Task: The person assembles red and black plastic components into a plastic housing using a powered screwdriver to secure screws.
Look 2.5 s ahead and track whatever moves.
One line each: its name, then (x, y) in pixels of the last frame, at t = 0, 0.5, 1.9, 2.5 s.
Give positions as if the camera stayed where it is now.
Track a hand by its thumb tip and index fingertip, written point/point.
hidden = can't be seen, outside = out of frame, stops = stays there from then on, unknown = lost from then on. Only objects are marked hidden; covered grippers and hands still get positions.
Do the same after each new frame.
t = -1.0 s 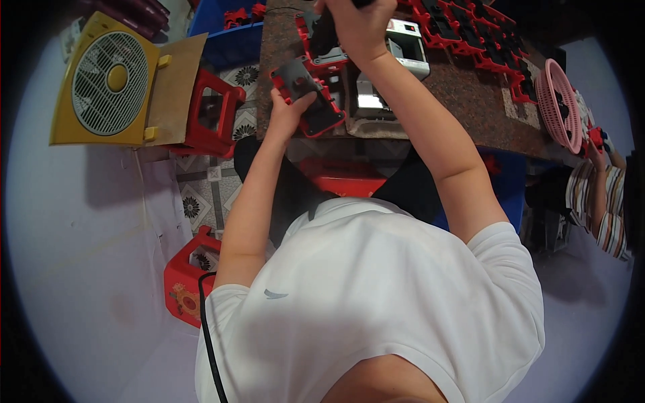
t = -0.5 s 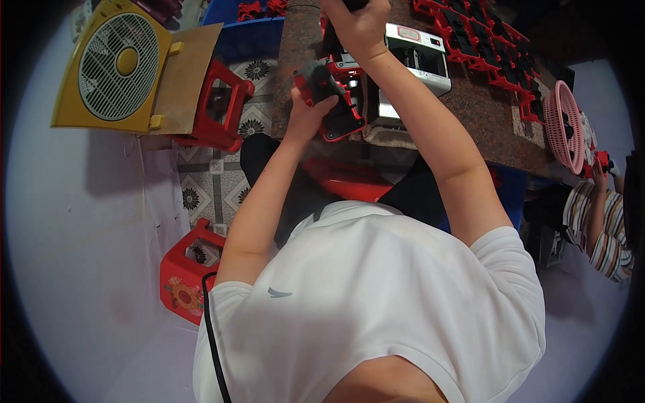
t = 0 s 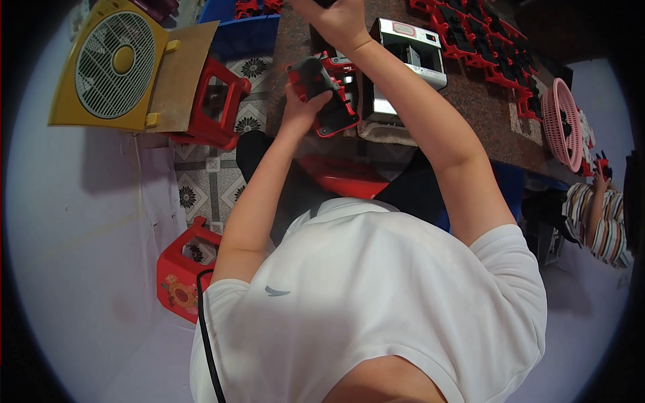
black powered screwdriver: (322, 3) (466, 67) (291, 13) (272, 6)
right hand: outside (434, 57)/(450, 49) outside outside

